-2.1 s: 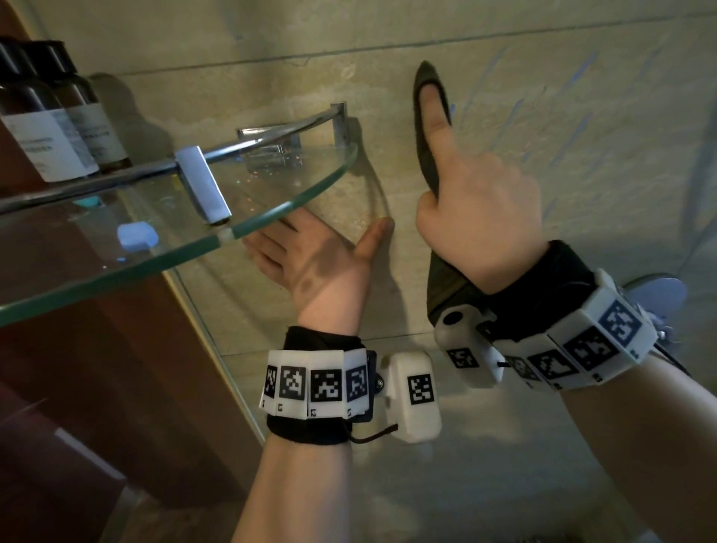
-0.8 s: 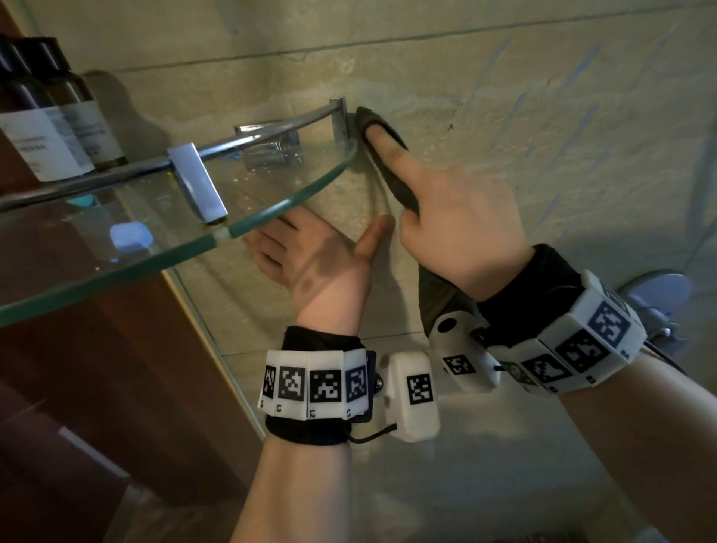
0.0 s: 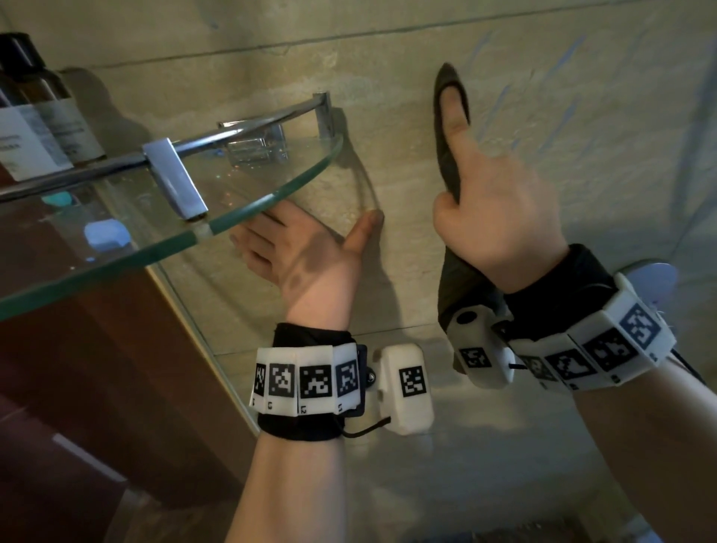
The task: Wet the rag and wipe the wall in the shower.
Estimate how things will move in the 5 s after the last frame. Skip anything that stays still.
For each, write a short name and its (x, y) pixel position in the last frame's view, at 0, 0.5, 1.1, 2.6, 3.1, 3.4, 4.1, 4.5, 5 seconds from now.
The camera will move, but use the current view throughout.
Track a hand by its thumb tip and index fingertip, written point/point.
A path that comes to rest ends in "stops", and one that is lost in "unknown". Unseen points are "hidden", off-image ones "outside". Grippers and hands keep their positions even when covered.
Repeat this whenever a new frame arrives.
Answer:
dark green rag: (457, 272) (459, 289) (454, 296) (458, 294) (453, 292) (474, 302) (507, 309) (503, 304) (494, 321)
left hand: (375, 210)/(247, 189) (377, 211)/(242, 188) (377, 211)/(241, 189) (379, 209)/(243, 188) (377, 209)/(243, 187) (375, 208)/(242, 186) (420, 187)/(291, 182) stops
right hand: (449, 194)/(452, 81) (444, 215)/(447, 105) (445, 220)/(473, 112) (452, 219)/(473, 116) (445, 215)/(467, 111) (471, 227)/(503, 125) (506, 239)/(540, 141) (504, 234)/(538, 137) (489, 248)/(523, 155)

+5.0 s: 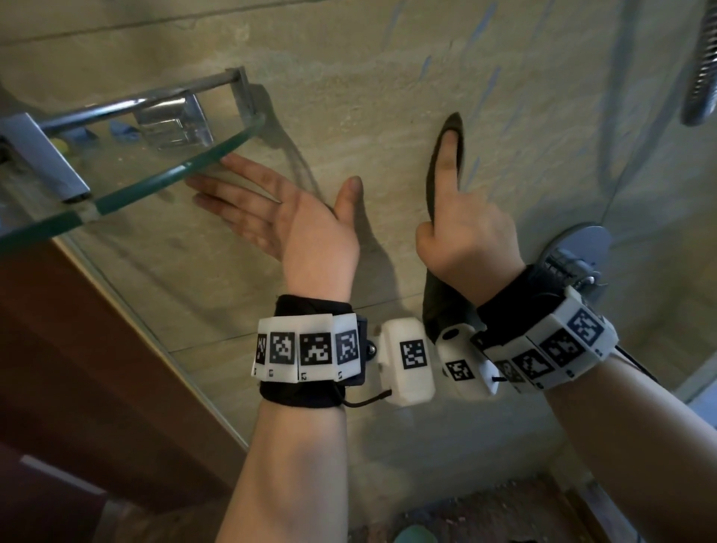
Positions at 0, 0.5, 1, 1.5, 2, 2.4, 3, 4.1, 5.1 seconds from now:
dark green rag: (439, 292) (441, 313) (443, 311) (438, 318) (430, 332) (438, 329) (433, 332) (445, 333) (441, 240)
left hand: (357, 170)/(224, 168) (357, 174)/(222, 168) (358, 176)/(223, 168) (357, 179)/(224, 169) (357, 181)/(225, 168) (357, 182)/(226, 171) (356, 182)/(224, 170) (356, 184)/(225, 171) (374, 158)/(346, 104)
right hand: (431, 221)/(454, 127) (436, 246)/(464, 166) (438, 244)/(466, 159) (436, 245)/(464, 164) (418, 281)/(442, 210) (437, 269)/(457, 193) (425, 268)/(456, 196) (441, 270)/(439, 201) (425, 162)/(432, 80)

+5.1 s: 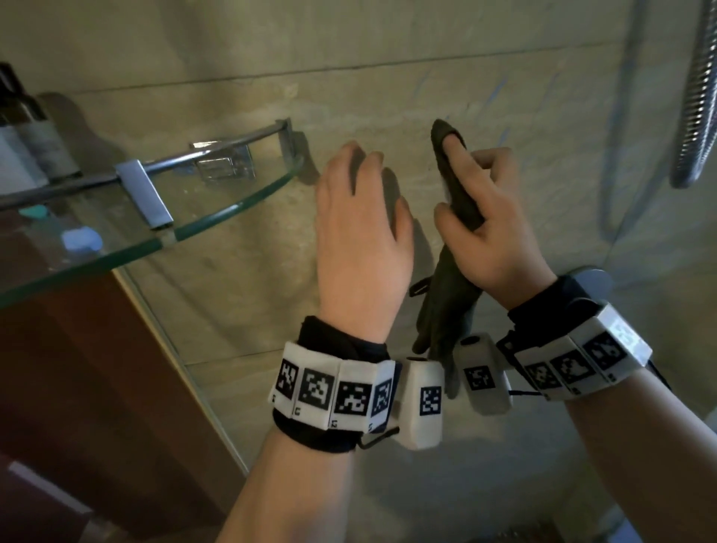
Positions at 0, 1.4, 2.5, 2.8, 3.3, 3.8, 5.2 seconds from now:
dark green rag: (453, 274) (433, 248) (452, 277) (446, 271) (450, 278) (444, 265) (442, 291)
left hand: (397, 198)/(375, 152) (400, 199)/(331, 93) (408, 206)/(334, 89) (407, 206)/(335, 88) (406, 206)/(336, 87) (409, 207)/(336, 90) (409, 210)/(337, 96)
right hand: (441, 204)/(450, 135) (417, 178)/(399, 79) (441, 206)/(451, 115) (437, 203)/(435, 118) (439, 212)/(438, 125) (434, 194)/(428, 101) (442, 220)/(475, 131)

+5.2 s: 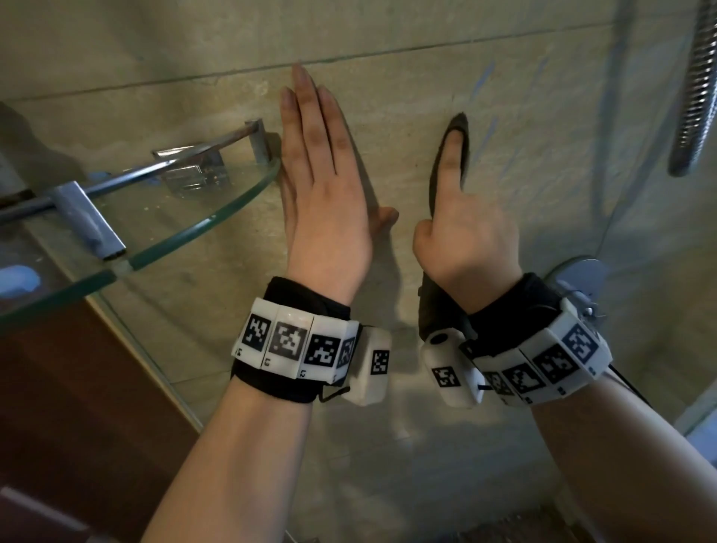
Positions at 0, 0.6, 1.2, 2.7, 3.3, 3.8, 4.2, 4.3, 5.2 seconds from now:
dark green rag: (436, 293) (465, 308) (471, 355) (479, 340) (454, 366) (446, 369) (438, 371) (450, 366) (461, 354)
left hand: (397, 210)/(312, 92) (381, 192)/(377, 160) (425, 255)/(431, 245) (435, 288)/(430, 283) (405, 257)/(331, 215) stops
right hand: (432, 219)/(462, 124) (441, 238)/(438, 179) (451, 252)/(419, 256) (509, 284)/(484, 243) (440, 333)/(434, 292) (441, 324)/(440, 278) (434, 323)/(431, 270) (448, 315)/(455, 262) (461, 303)/(474, 244)

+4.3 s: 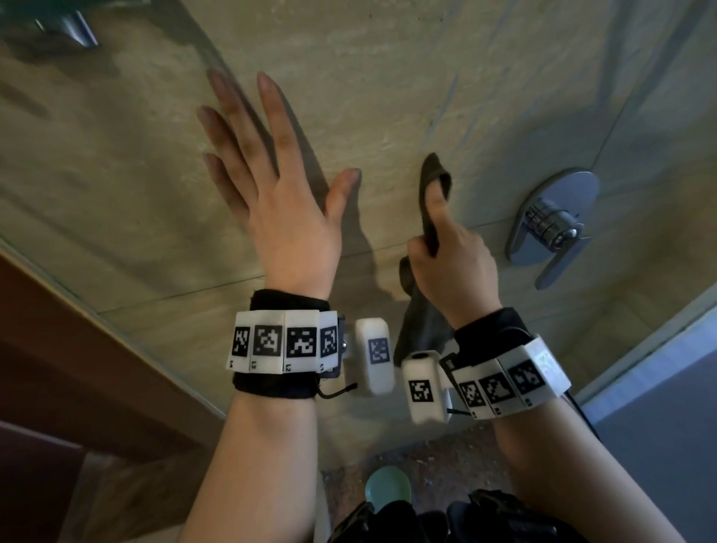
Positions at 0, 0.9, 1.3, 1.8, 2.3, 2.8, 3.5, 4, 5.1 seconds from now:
dark green rag: (414, 292) (427, 279) (409, 297) (406, 287) (408, 278) (412, 275) (412, 279) (433, 256) (432, 237)
left hand: (360, 158)/(255, 96) (362, 160)/(257, 97) (363, 164)/(257, 97) (360, 166)/(256, 96) (361, 168)/(255, 97) (363, 167)/(256, 96) (361, 159)/(278, 72) (407, 105)/outside (405, 114)/outside
right hand: (416, 236)/(428, 172) (432, 221)/(451, 148) (404, 242)/(400, 174) (400, 231)/(397, 158) (404, 224)/(407, 143) (407, 218)/(418, 134) (406, 224)/(402, 142) (437, 203)/(464, 113) (435, 185)/(448, 94)

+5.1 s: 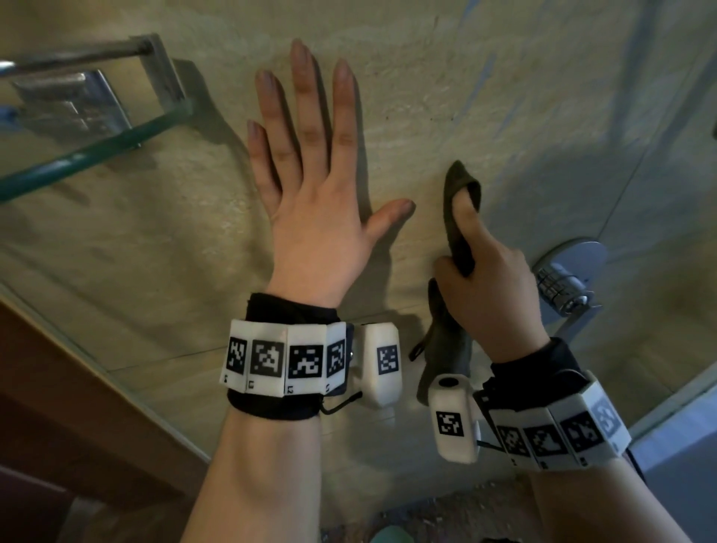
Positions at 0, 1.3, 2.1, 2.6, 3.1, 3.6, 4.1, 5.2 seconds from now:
dark green rag: (441, 308) (433, 306) (418, 297) (443, 277) (456, 270) (464, 247) (431, 246) (461, 240)
right hand: (445, 257)/(457, 176) (433, 258)/(433, 176) (412, 241)/(409, 151) (440, 217)/(455, 122) (451, 202)/(479, 101) (467, 188)/(500, 88) (425, 184)/(441, 77) (459, 170)/(512, 66)

